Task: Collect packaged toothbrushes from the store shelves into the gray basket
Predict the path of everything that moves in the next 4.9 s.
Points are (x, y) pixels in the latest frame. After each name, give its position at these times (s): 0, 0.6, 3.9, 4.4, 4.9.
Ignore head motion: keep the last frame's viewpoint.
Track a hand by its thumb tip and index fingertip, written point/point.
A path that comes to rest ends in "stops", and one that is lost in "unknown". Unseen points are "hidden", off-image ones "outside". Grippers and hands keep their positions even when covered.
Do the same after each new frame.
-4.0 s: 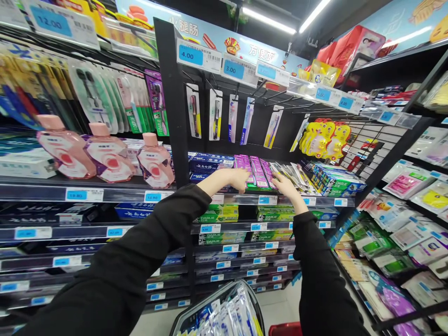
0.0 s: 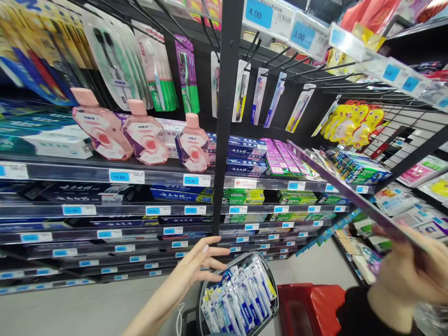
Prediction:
purple and green toothbrush pack: (187, 75) (187, 75) (141, 65) (208, 275) (260, 270)
left hand: (214, 241)/(222, 239) (196, 269)/(206, 267) (76, 48)/(96, 58) (153, 237)/(153, 240) (201, 230)/(209, 237)

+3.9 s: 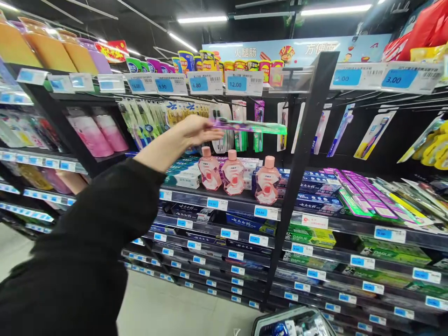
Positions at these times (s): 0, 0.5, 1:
purple and green toothbrush pack: (249, 127) (304, 330) outside
left hand: (215, 124)/(222, 126) (257, 266)/(251, 267) (289, 268)/(291, 276)

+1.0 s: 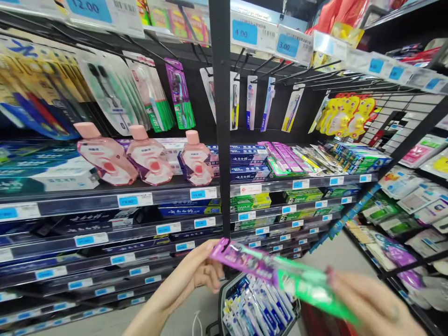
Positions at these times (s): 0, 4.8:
purple and green toothbrush pack: (180, 94) (318, 161)
left hand: (218, 242)/(225, 248) (232, 255)/(234, 257)
right hand: (341, 292)/(325, 281) (337, 164)/(336, 164)

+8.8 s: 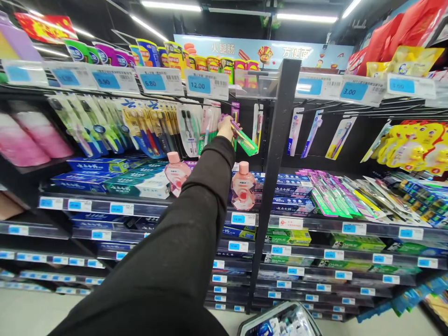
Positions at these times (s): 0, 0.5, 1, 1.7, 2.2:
purple and green toothbrush pack: hidden (231, 129) (253, 180) (307, 305) (389, 192)
purple and green toothbrush pack: hidden (230, 133) (252, 185) outside outside

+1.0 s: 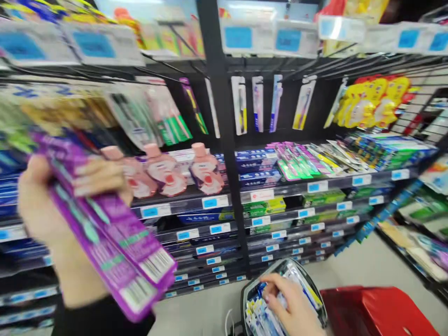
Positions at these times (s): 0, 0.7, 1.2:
purple and green toothbrush pack: (215, 163) (277, 261) (342, 151)
purple and green toothbrush pack: (214, 168) (287, 285) (329, 304)
right hand: (267, 305)/(260, 288) (313, 284)/(306, 292) (363, 160)/(354, 163)

